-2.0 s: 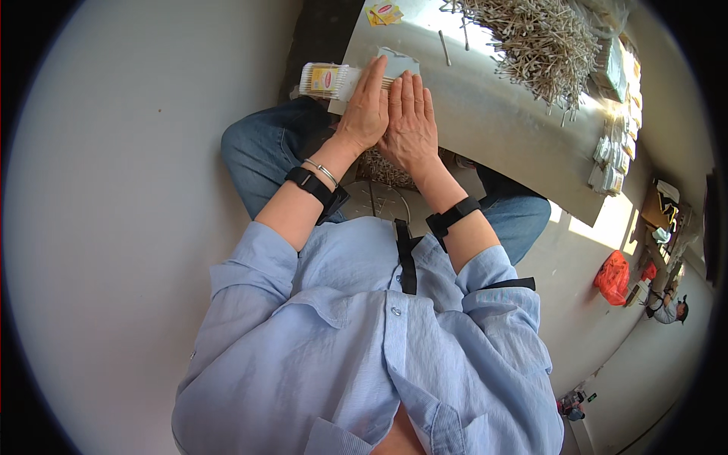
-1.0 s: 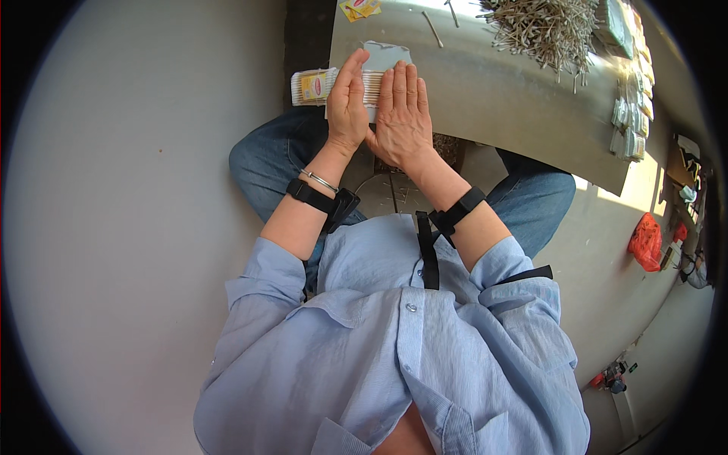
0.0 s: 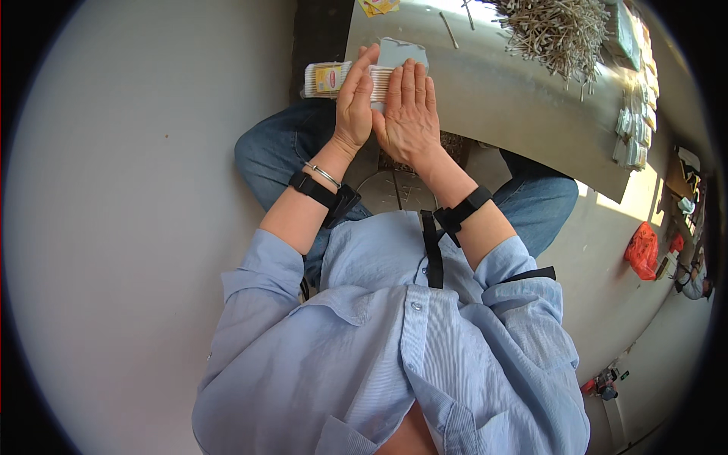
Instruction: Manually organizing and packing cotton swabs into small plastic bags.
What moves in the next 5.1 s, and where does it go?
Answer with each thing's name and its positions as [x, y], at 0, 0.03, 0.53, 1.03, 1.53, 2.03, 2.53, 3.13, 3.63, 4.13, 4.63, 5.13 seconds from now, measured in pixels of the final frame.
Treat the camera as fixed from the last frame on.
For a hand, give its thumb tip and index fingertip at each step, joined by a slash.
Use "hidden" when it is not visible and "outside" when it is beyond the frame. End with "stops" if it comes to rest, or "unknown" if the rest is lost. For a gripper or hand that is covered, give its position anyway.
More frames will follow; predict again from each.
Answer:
aligned bunch of wooden cotton swabs: [382, 84] [382, 82] [381, 80] [377, 80] hidden hidden hidden hidden [356, 76] [359, 77] hidden hidden
left hand: [366, 73]/[377, 50] [365, 71]/[376, 48] [366, 64]/[382, 44] [362, 61]/[374, 42] [309, 57]/[307, 49] [317, 60]/[327, 51] [320, 61]/[334, 54] [316, 61]/[330, 54] [311, 58]/[321, 52] [315, 54]/[325, 49] [321, 55]/[326, 49] [335, 64]/[344, 65]

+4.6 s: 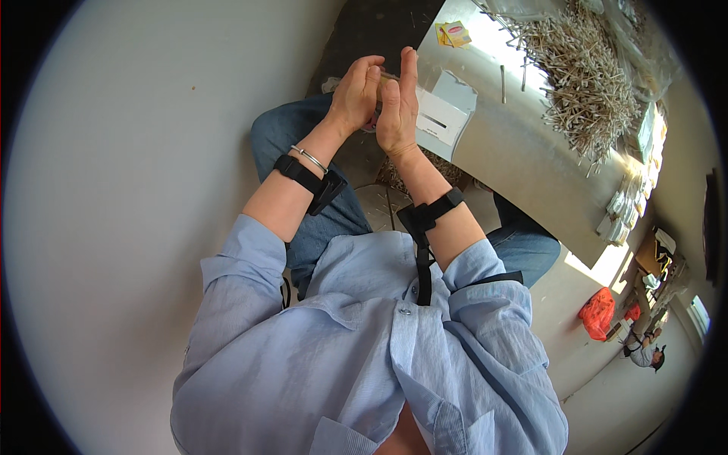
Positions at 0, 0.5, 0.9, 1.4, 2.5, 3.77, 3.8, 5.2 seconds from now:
small clear swab bag with yellow label: [383, 88] [374, 87] [378, 87] [375, 87] [362, 76] [517, 285] [508, 287] [483, 282]
left hand: [374, 65]/[377, 60] [385, 79]/[390, 82] [395, 82]/[395, 79] [391, 82]/[396, 78] [370, 63]/[384, 59] [540, 251]/[573, 228] [528, 246]/[568, 228] [470, 248]/[530, 239]
right hand: [392, 83]/[416, 54] [408, 82]/[418, 53] unknown

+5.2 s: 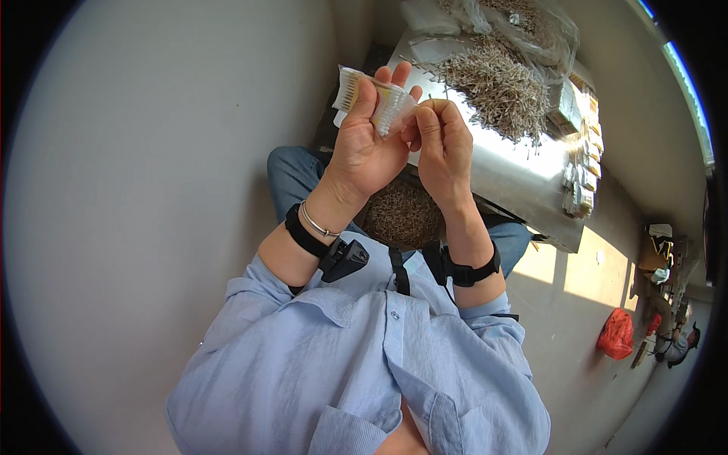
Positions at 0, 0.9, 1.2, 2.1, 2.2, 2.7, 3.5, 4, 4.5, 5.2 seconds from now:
small clear swab bag with yellow label: [373, 101] [399, 102] [428, 129] [432, 144] [431, 144] [437, 147] stops
left hand: [357, 82]/[382, 72] [383, 93]/[415, 85] [436, 144]/[436, 107] [437, 151]/[439, 142] [436, 151]/[438, 143] [441, 144]/[439, 146] [440, 144]/[439, 144] [440, 141]/[440, 142] [439, 139]/[443, 143] [434, 142]/[439, 145]
right hand: [417, 110]/[412, 118] [413, 127]/[422, 119] [448, 137]/[448, 134] [444, 146]/[444, 139] [444, 145]/[443, 140] [445, 145]/[446, 147] [444, 143]/[449, 148] [444, 145]/[446, 142] [442, 146]/[443, 151] [442, 147]/[442, 149]

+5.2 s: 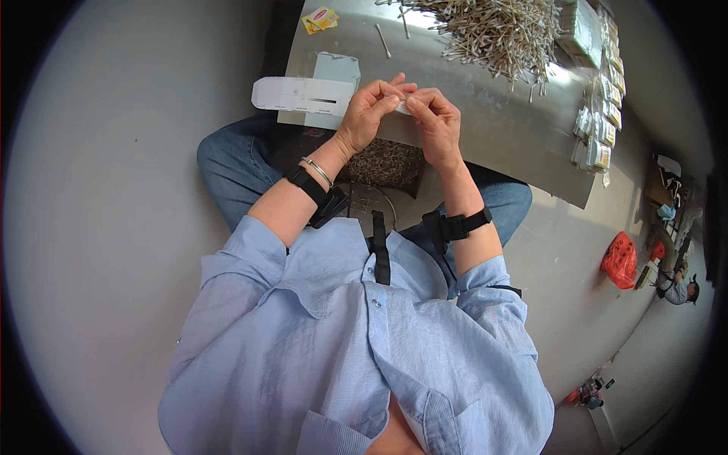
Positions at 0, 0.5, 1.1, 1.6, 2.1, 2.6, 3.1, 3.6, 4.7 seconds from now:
left hand: [397, 99]/[404, 100] [399, 99]/[402, 87] [386, 114]/[398, 105] [385, 111]/[398, 105] [383, 103]/[395, 98] [383, 105]/[395, 98] [385, 107]/[395, 101] [389, 106]/[395, 98] [399, 115]/[403, 104]
right hand: [410, 103]/[410, 107] [407, 96]/[408, 95] [411, 118]/[405, 103] [413, 119]/[407, 105] [414, 118]/[405, 103] [413, 118]/[406, 105] [411, 117]/[401, 102] [411, 111]/[403, 99] [408, 112]/[408, 103]

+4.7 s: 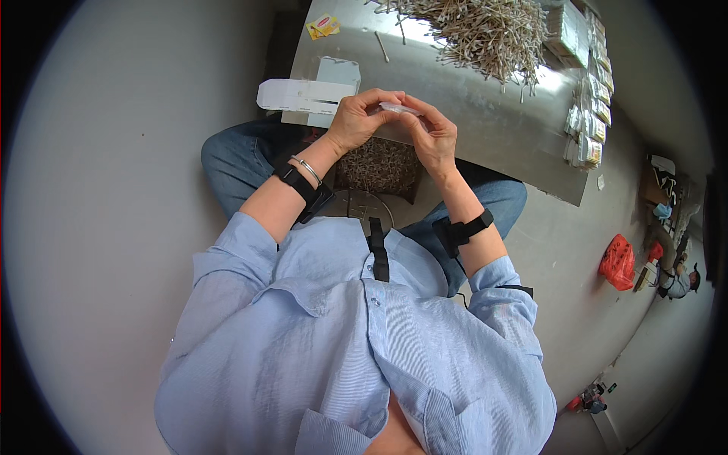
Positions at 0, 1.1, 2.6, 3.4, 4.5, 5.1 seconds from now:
left hand: [396, 116]/[400, 105] [402, 109]/[401, 107] [391, 109]/[397, 98] [382, 107]/[390, 107] [380, 103]/[393, 96] [380, 104]/[392, 93]

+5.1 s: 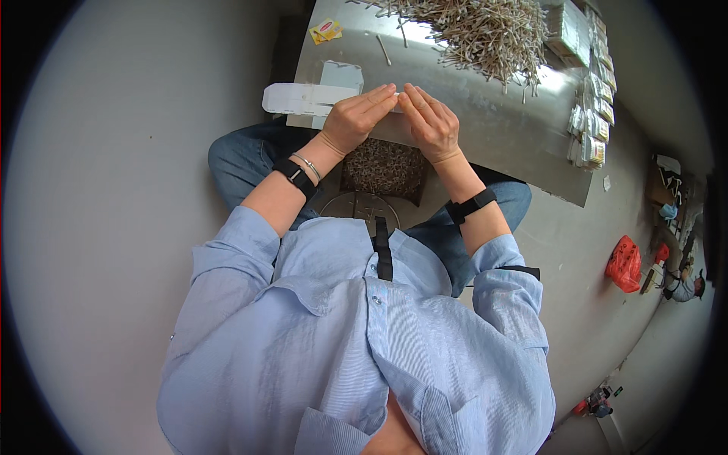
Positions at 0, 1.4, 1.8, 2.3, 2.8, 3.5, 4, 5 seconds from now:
small clear swab bag with yellow label: [398, 101] [406, 134] [407, 159] [426, 157] [433, 159] [425, 155] [444, 151] [406, 120]
left hand: [384, 108]/[395, 97] [393, 100]/[401, 101] [398, 107]/[408, 112] [403, 129]/[414, 123] [402, 131]/[412, 122] [467, 209]/[422, 118] [475, 244]/[432, 117] [403, 119]/[405, 103]
right hand: [408, 109]/[405, 98] [443, 114]/[439, 114] [429, 125]/[427, 131] [434, 136]/[421, 137] [431, 146]/[417, 147] [450, 144]/[428, 137] [481, 136]/[465, 136] [422, 112]/[417, 90]

